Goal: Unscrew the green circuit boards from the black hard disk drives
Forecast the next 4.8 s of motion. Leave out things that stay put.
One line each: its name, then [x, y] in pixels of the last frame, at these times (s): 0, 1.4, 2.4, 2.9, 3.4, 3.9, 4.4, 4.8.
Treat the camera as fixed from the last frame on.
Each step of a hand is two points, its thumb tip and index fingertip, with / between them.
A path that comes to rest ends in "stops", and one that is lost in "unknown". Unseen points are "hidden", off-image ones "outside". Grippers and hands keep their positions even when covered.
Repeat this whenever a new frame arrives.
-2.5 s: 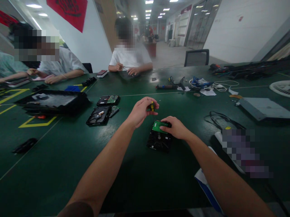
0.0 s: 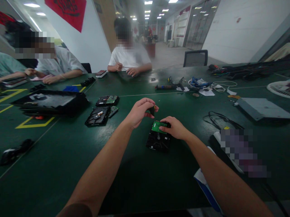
left hand: [154, 104]/[155, 104] [153, 104]/[155, 105] [154, 104]/[157, 105] [156, 103]/[158, 107] [157, 105]/[159, 105] [160, 104]/[162, 108] [155, 103]/[158, 104] [158, 103]/[159, 106]

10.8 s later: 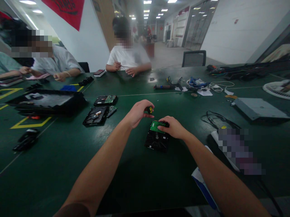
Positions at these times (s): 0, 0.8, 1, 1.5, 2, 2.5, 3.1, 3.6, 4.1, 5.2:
left hand: [151, 104]/[154, 107] [153, 104]/[156, 108] [152, 103]/[157, 107] [154, 104]/[155, 107] [155, 105]/[156, 105] [154, 103]/[157, 104] [157, 104]/[159, 107] [156, 105]/[158, 108] [154, 103]/[157, 106] [153, 102]/[156, 107]

